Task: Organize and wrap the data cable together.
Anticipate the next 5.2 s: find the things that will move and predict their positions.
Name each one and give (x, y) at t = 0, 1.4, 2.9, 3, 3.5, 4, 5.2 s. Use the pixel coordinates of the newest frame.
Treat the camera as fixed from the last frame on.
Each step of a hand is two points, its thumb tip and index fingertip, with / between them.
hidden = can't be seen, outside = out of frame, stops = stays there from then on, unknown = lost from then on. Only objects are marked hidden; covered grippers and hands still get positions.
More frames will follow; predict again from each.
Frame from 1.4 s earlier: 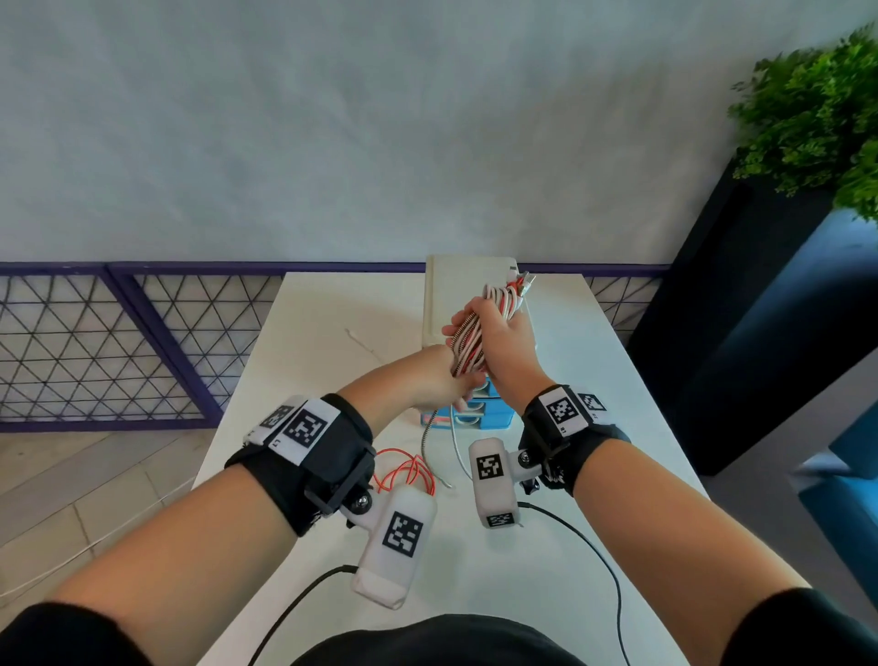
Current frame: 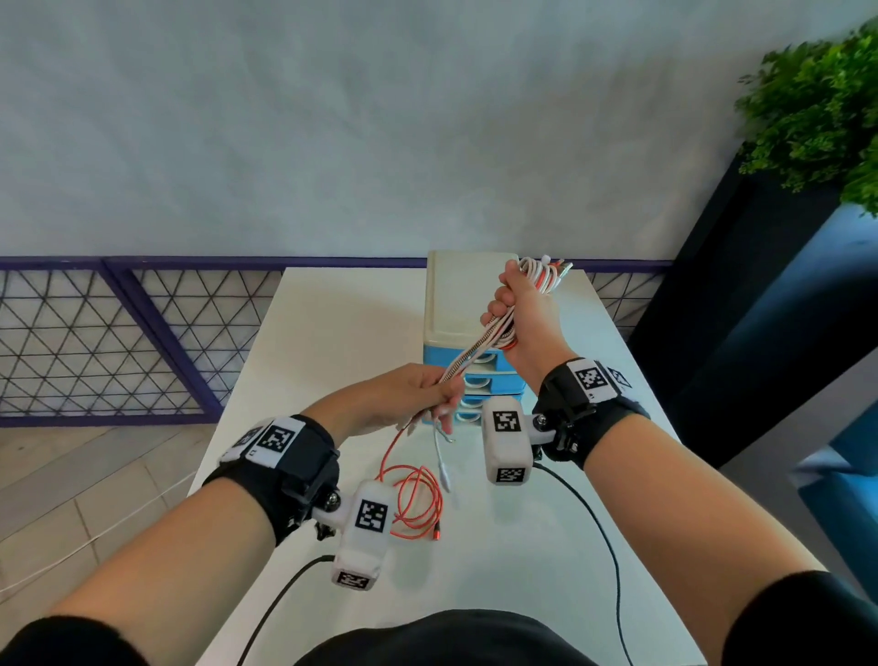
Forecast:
bundle of red and white data cables: (519, 305) (481, 356) (484, 331) (480, 330) (529, 291) (509, 318) (493, 330)
left hand: (467, 380)/(454, 410) (479, 387)/(453, 327) (462, 326)/(483, 320) (444, 320)/(471, 319) (449, 348)/(455, 376) (456, 323)/(462, 327) (485, 322)/(487, 327)
right hand: (509, 264)/(505, 281) (444, 360)/(445, 369) (456, 306)/(447, 317) (454, 306)/(447, 316) (504, 265)/(503, 273) (480, 297)/(474, 310) (456, 308)/(463, 331)

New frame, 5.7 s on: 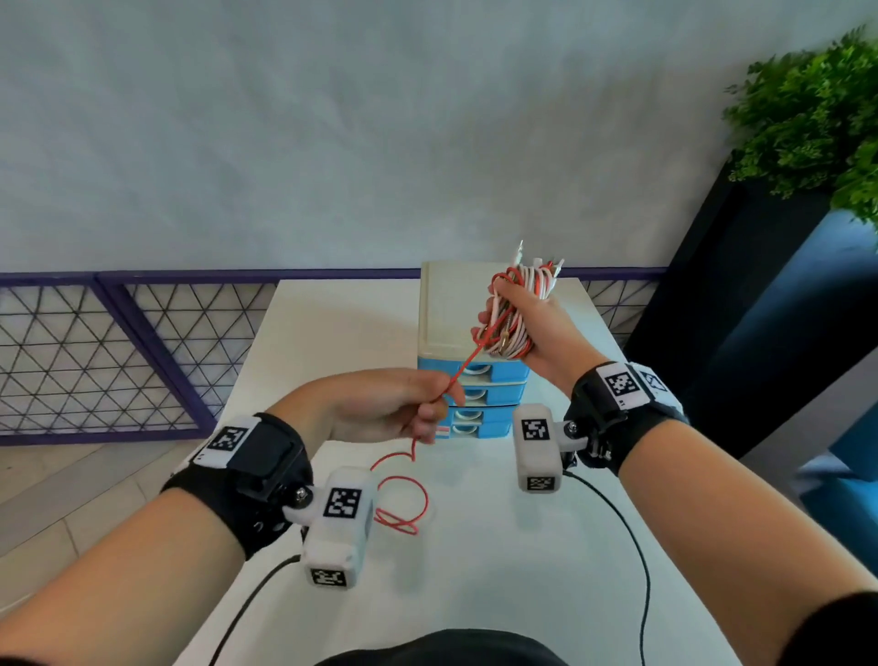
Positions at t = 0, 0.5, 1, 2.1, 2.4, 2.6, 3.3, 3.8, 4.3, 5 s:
bundle of red and white data cables: (517, 310) (489, 345) (498, 355) (508, 330) (484, 355) (480, 359) (475, 356) (514, 316) (482, 352) (480, 354)
left hand: (455, 379)/(463, 402) (449, 369)/(438, 346) (421, 345)/(435, 356) (434, 410)/(444, 425) (457, 369)/(435, 351) (459, 360)/(433, 351) (469, 353)/(475, 362) (429, 393)/(428, 418) (454, 353)/(431, 347) (466, 339)/(470, 352)
right hand: (491, 285)/(491, 294) (456, 341)/(447, 347) (468, 341)/(475, 353) (482, 312)/(479, 318) (453, 352)/(450, 357) (451, 355)/(449, 365) (433, 339)/(439, 353) (490, 301)/(490, 305) (453, 352)/(453, 364) (446, 314)/(452, 340)

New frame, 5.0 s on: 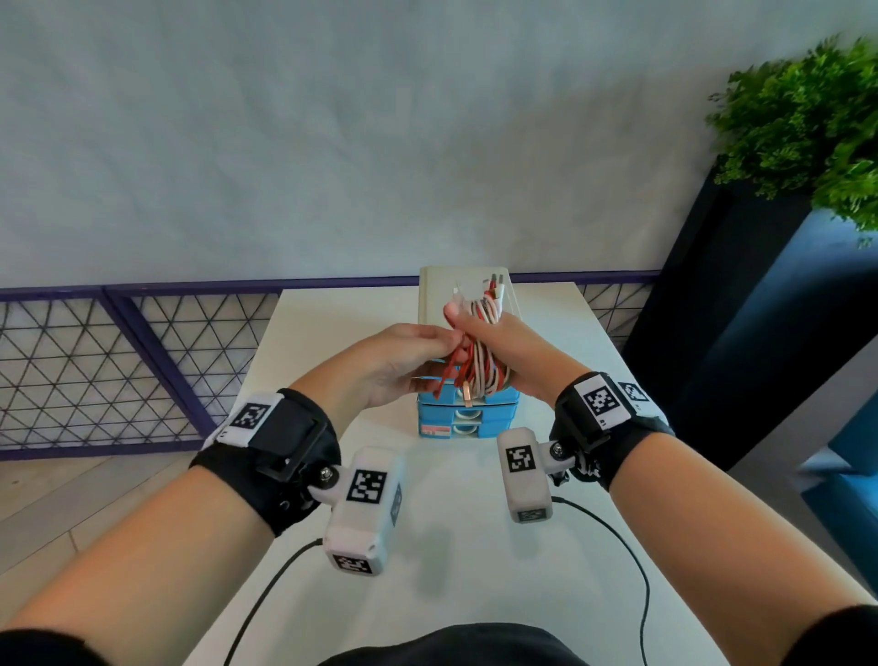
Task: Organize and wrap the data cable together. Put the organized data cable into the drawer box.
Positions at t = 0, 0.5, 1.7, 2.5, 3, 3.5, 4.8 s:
bundle of red and white data cables: (476, 349) (514, 322) (477, 363) (436, 372) (451, 427) (459, 390) (474, 380)
blue plastic drawer: (468, 368) (468, 368) (468, 368) (468, 368) (468, 368) (468, 368) (466, 402)
left hand: (462, 335)/(466, 346) (430, 380)/(436, 389) (432, 366)/(474, 293) (415, 368)/(421, 350) (441, 426)/(445, 414) (442, 332)/(450, 335) (454, 403)/(462, 354)
right hand: (443, 311)/(449, 336) (489, 303)/(488, 308) (447, 362)/(443, 366) (416, 415)/(452, 335) (454, 432)/(455, 419) (471, 397)/(471, 379) (503, 391)/(504, 385)

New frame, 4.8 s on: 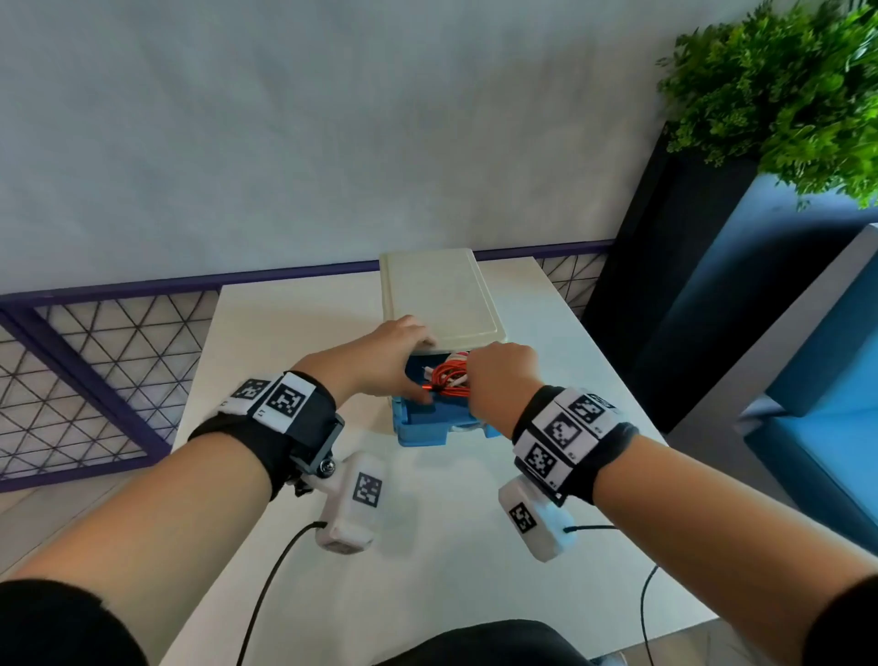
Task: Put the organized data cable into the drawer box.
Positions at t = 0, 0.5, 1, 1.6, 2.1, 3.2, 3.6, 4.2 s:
bundle of red and white data cables: (453, 376) (442, 374) (450, 384) (446, 378) (446, 384) (440, 380) (436, 368) (435, 362)
blue plastic drawer: (447, 401) (448, 406) (448, 406) (448, 406) (448, 406) (450, 405) (450, 383) (443, 379)
left hand: (434, 403)/(436, 349) (437, 391)/(433, 356) (438, 361)/(427, 326) (433, 382)/(434, 353) (433, 384)/(430, 379) (451, 423)/(435, 338) (445, 399)/(438, 344) (442, 395)/(436, 340)
right hand: (484, 385)/(483, 378) (460, 380)/(468, 378) (447, 397)/(465, 350) (458, 403)/(446, 362) (484, 399)/(464, 362) (474, 396)/(440, 379) (461, 366)/(426, 359) (430, 363)/(451, 345)

